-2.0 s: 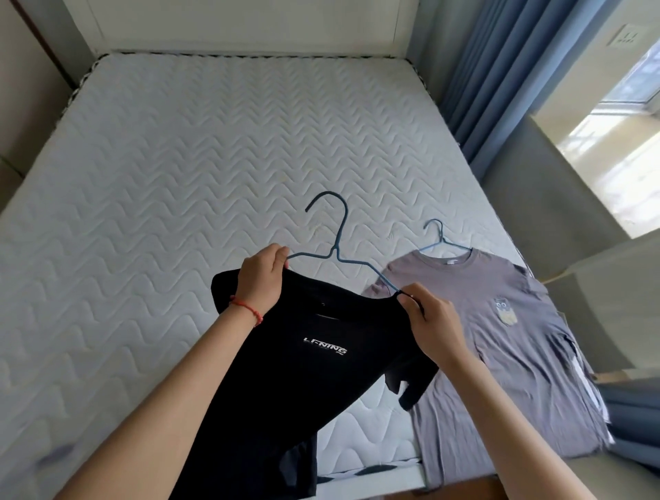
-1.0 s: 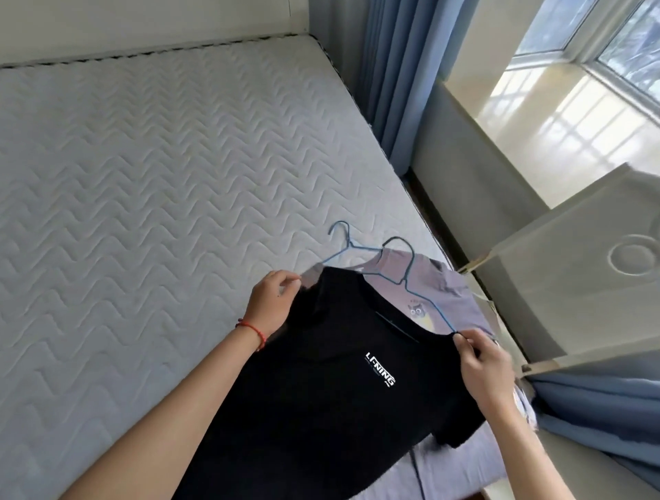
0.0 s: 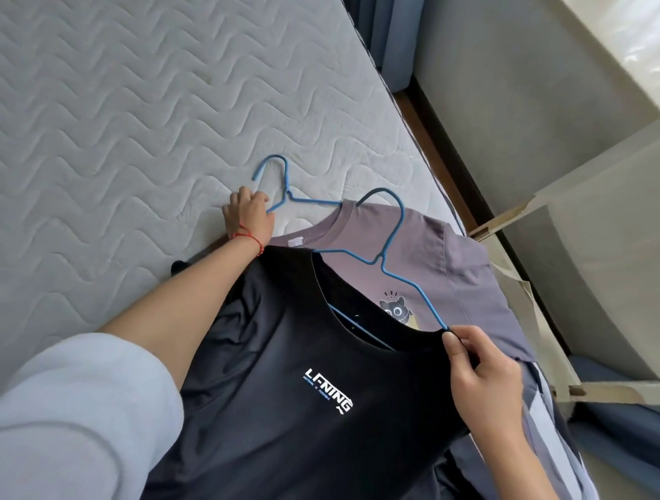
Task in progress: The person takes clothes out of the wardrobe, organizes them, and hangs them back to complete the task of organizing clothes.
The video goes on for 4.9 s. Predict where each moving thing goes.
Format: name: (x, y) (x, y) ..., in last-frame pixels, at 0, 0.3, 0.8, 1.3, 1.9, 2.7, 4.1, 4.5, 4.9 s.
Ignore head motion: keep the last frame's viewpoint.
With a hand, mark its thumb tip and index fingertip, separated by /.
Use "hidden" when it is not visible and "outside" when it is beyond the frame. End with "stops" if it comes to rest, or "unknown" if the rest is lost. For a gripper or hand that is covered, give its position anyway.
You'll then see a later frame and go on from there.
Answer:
black Li-Ning T-shirt on blue hanger: (304, 402) (311, 397) (319, 404) outside hidden hidden hidden hidden hidden
mauve cat-print T-shirt on blue hanger: (423, 278) (425, 278) (424, 280) (431, 293) hidden hidden hidden hidden hidden
left hand: (269, 210)/(264, 201) (294, 198)/(291, 214) (309, 190)/(320, 195) (281, 167)/(297, 174) unknown
right hand: (446, 336)/(441, 344) (445, 335)/(442, 343) (441, 336)/(438, 343) (497, 466)/(496, 486) unknown

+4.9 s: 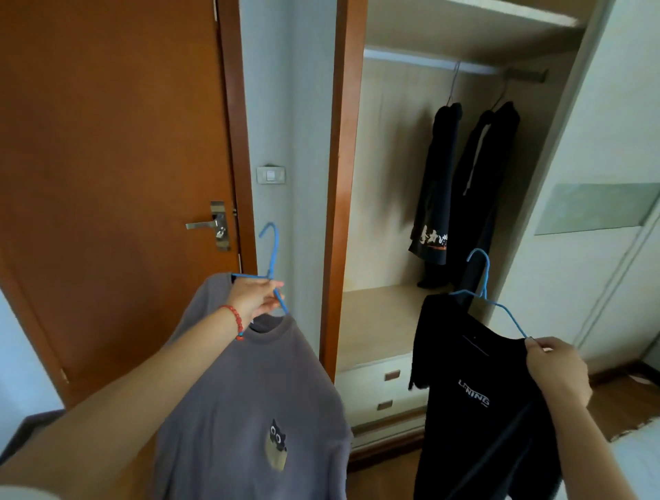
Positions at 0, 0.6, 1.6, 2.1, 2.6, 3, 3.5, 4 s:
black Li-Ning T-shirt on blue hanger: (480, 418) (434, 344) (525, 252) (482, 227) (452, 190) (451, 168) (421, 166) (409, 140)
mauve cat-print T-shirt on blue hanger: (253, 407) (346, 339) (451, 286) (432, 231) (418, 186) (413, 166) (392, 171) (383, 146)
left hand: (277, 283)/(284, 286) (362, 264)/(368, 268) (463, 221)/(471, 226) (436, 174)/(446, 174) (419, 139)/(428, 139) (404, 115)/(413, 115) (380, 119)/(387, 119) (374, 75)/(380, 76)
right hand: (529, 338)/(523, 343) (461, 284)/(456, 291) (532, 220)/(524, 229) (498, 180)/(491, 187) (475, 143)/(471, 149) (466, 128)/(467, 131) (430, 122)/(429, 127) (423, 86)/(420, 95)

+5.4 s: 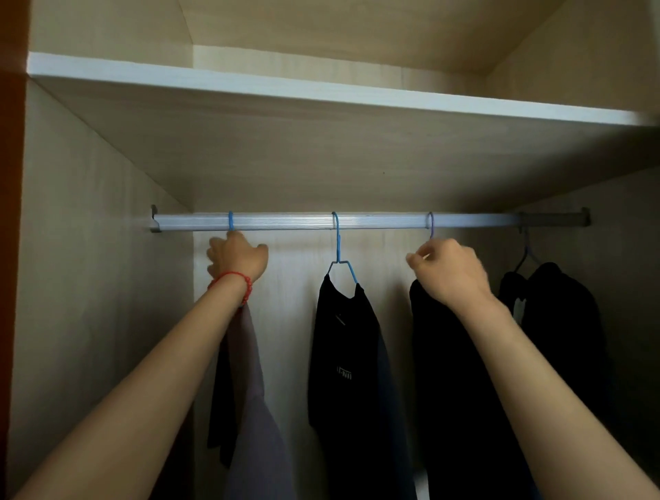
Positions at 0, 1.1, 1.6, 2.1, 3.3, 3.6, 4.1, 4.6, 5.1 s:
black Li-Ning T-shirt on blue hanger: (351, 392) (398, 391) (396, 396) (374, 405) (387, 433) (393, 438) (392, 456) (394, 451) (402, 462)
mauve cat-print T-shirt on blue hanger: (251, 402) (280, 399) stops
navy garment on purple hanger: (459, 392) (481, 376) (489, 382) (472, 385) (534, 436) stops
left hand: (262, 245)/(243, 242) (367, 283)/(360, 288) (361, 282)/(358, 290) (354, 284)/(348, 290) (353, 301)/(356, 302) (354, 311)/(354, 304) (358, 323)/(357, 331) (362, 321)/(360, 336) (365, 325)/(360, 334)
right hand: (412, 250)/(417, 251) (478, 291)/(474, 303) (462, 288)/(460, 301) (471, 291)/(476, 303) (548, 294)/(538, 272) outside outside outside (655, 333)/outside

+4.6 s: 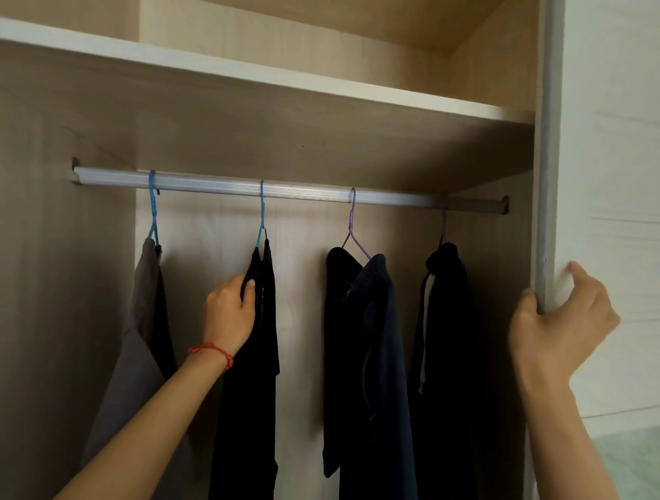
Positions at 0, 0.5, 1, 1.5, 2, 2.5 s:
black Li-Ning T-shirt on blue hanger: (247, 381) (248, 389) (226, 390) hidden hidden hidden
white sliding wardrobe door: (603, 258) (560, 267) (428, 261) (305, 258) (213, 260) (142, 265)
left hand: (248, 278)/(248, 291) (248, 282)/(246, 290) (156, 277)/(155, 253) outside outside outside
right hand: (531, 289)/(575, 265) (446, 299)/(480, 268) (315, 311)/(340, 279) (159, 320)/(179, 291) outside outside

